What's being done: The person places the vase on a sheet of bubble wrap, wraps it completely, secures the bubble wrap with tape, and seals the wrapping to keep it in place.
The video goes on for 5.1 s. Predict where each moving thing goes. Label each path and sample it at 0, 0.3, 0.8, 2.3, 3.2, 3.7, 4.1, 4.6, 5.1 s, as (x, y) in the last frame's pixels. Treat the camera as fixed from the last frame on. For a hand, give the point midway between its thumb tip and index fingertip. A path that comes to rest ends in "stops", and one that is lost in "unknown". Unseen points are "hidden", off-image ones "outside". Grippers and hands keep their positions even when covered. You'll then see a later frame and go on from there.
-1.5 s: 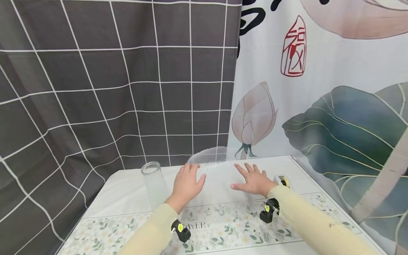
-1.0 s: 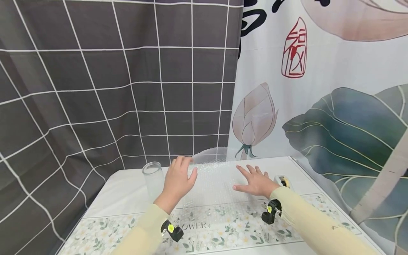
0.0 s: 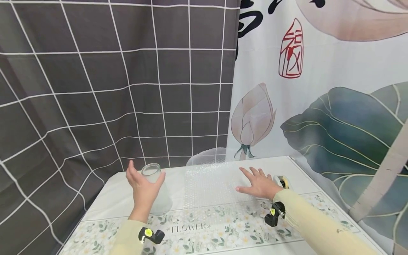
clear glass vase: (159, 190) (159, 190) (158, 189) (178, 179) (200, 184) (205, 184) (203, 183) (206, 182) (209, 184)
left hand: (149, 167) (149, 172) (154, 175) (177, 165) (197, 169) (201, 171) (198, 170) (190, 167) (192, 173)

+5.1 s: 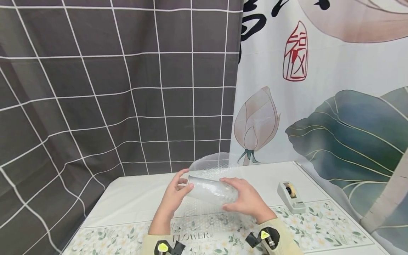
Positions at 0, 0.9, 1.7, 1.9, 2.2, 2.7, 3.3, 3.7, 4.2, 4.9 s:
clear glass vase: (211, 191) (215, 199) (219, 203) (220, 203) (220, 205) (221, 206) (225, 205) stops
left hand: (193, 178) (201, 197) (214, 205) (215, 207) (216, 208) (215, 209) (216, 207) (216, 207) (215, 207) (215, 213)
right hand: (225, 194) (230, 198) (228, 203) (229, 204) (230, 206) (230, 199) (260, 205) (259, 218) (260, 218) (262, 216)

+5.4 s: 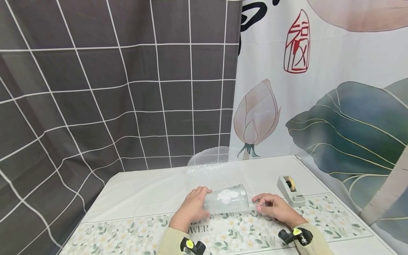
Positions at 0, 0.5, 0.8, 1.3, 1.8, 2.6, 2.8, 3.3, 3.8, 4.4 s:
clear glass vase: (224, 200) (223, 199) (221, 199) (215, 203) (215, 204) (214, 199) (215, 199) (216, 197) (216, 199) (216, 202)
sheet of bubble wrap: (219, 186) (218, 185) (214, 185) (209, 188) (209, 188) (211, 184) (212, 184) (214, 183) (216, 184) (217, 188)
left hand: (214, 204) (214, 203) (213, 203) (212, 204) (210, 203) (207, 198) (207, 197) (209, 197) (209, 202) (209, 206)
right hand: (261, 210) (260, 199) (246, 198) (229, 198) (228, 196) (225, 191) (224, 189) stops

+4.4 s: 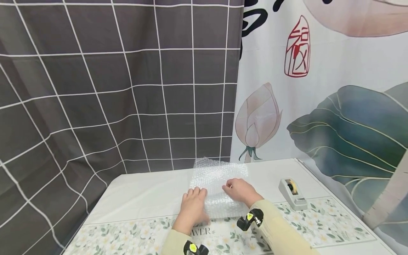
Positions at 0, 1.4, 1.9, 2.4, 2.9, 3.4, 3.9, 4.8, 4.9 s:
sheet of bubble wrap: (219, 190) (219, 196) (219, 196) (219, 198) (222, 200) stops
left hand: (211, 209) (207, 210) (204, 207) (204, 204) (214, 207) (215, 211) stops
right hand: (228, 190) (227, 208) (227, 208) (227, 211) (227, 208) (229, 209) (229, 210) (229, 208) (228, 207)

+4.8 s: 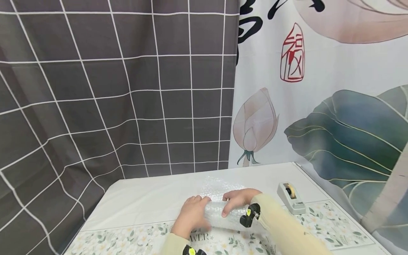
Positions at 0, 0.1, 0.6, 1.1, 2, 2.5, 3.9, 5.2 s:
left hand: (213, 216) (213, 216) (214, 217) (215, 219) (212, 212) (209, 203) (211, 210) (214, 218)

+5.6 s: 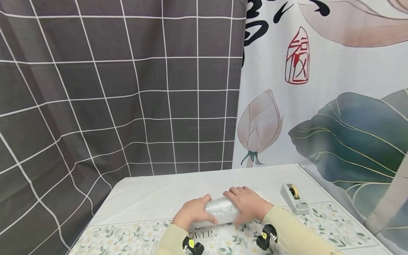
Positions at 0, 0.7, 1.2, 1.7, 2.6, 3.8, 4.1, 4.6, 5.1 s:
left hand: (218, 213) (215, 210) (214, 208) (215, 206) (214, 206) (212, 207) (213, 206) (213, 208) (214, 211)
right hand: (232, 210) (233, 207) (232, 206) (231, 205) (227, 206) (228, 207) (227, 206) (224, 203) (224, 205)

